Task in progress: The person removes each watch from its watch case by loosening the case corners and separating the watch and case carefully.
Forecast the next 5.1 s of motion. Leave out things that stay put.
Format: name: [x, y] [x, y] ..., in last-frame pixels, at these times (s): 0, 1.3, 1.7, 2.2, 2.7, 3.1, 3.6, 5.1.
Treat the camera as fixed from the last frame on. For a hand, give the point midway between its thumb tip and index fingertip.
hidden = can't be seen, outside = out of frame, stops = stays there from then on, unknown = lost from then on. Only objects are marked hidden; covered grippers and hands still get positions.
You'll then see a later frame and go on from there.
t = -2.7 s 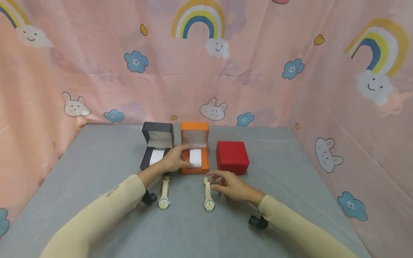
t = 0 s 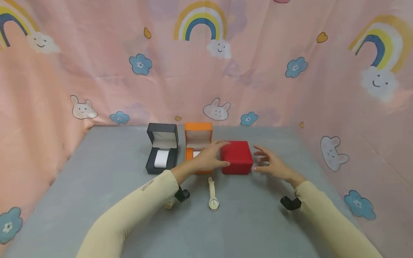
left hand: [235, 153] [236, 154] [237, 155] [237, 155] [238, 152] [238, 151] [237, 150] [237, 140]
right hand: [257, 156] [247, 156] [247, 157] [247, 158] [249, 158] stops

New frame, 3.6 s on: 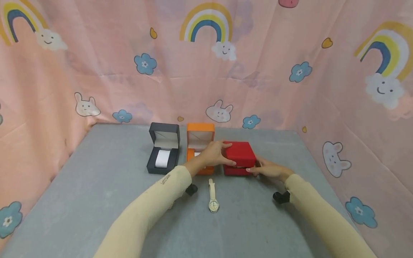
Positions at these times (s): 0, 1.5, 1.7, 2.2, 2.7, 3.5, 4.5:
left hand: [239, 152] [239, 142] [238, 140] [236, 133] [236, 137] [233, 134] [233, 145]

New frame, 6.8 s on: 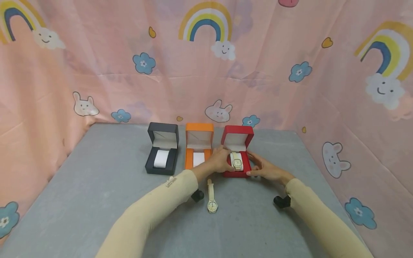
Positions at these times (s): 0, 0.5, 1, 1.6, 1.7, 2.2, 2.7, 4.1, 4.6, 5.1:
cream watch with square face: [237, 163] [239, 164] [238, 164] [240, 164] [241, 165] [240, 163] [241, 157] [223, 162] [217, 165] [212, 166]
white watch cushion: [236, 161] [237, 162] [238, 161] [239, 161] [240, 161] [239, 159] [238, 154] [222, 161] [215, 164] [210, 166]
left hand: [239, 160] [239, 160] [241, 160] [243, 159] [244, 159] [244, 157] [242, 153] [224, 158] [218, 161] [214, 161]
right hand: [252, 161] [252, 161] [252, 161] [251, 161] [251, 161] [251, 162] [251, 161] [254, 159] [259, 153] [242, 158]

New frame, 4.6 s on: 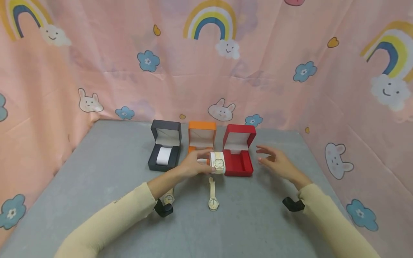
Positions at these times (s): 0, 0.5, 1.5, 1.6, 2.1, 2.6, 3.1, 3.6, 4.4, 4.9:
cream watch with square face: [219, 163] [214, 164] [207, 164] [207, 165] [207, 165] [209, 164] [209, 166] [211, 164] [212, 166] [213, 167]
white watch cushion: [217, 163] [212, 164] [206, 164] [206, 165] [205, 164] [206, 163] [205, 163] [205, 164] [202, 165] [202, 167]
left hand: [220, 159] [216, 160] [209, 161] [210, 161] [209, 161] [210, 160] [208, 161] [209, 160] [207, 161] [206, 163]
right hand: [261, 152] [244, 157] [215, 163] [213, 163] [208, 163] [208, 162] [207, 163] [209, 162] [210, 164] [211, 165]

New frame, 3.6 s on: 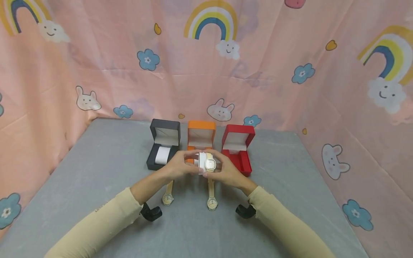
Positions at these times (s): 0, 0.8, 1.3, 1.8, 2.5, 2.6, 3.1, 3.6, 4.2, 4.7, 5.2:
cream watch with square face: [210, 163] [211, 165] [213, 167] [214, 166] [218, 162] [219, 162] [223, 166] [228, 169] [236, 175] [241, 178] [248, 179]
white watch cushion: [204, 163] [202, 165] [201, 167] [201, 166] [200, 161] [200, 161] [203, 163] [207, 164] [211, 165] [216, 168] [220, 168]
left hand: [208, 160] [206, 161] [205, 163] [206, 163] [203, 158] [203, 158] [206, 160] [210, 160] [213, 162] [218, 165] [222, 165]
right hand: [208, 161] [209, 164] [210, 164] [213, 161] [219, 156] [221, 156] [224, 160] [230, 163] [237, 167] [241, 170] [249, 172]

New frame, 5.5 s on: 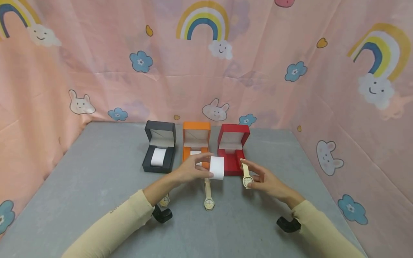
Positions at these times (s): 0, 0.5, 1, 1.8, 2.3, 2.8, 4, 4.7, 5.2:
cream watch with square face: [247, 178] [253, 181] [259, 185] [261, 194] stops
white watch cushion: [217, 168] [221, 169] [224, 171] [225, 172] [225, 173] [227, 171] [231, 166] [234, 163] [235, 160]
left hand: [220, 165] [223, 166] [226, 168] [227, 169] [227, 169] [229, 168] [234, 163] [237, 160] [238, 158]
right hand: [247, 171] [253, 174] [259, 178] [262, 188] [263, 189] [264, 183] [267, 173] [266, 169] [264, 166]

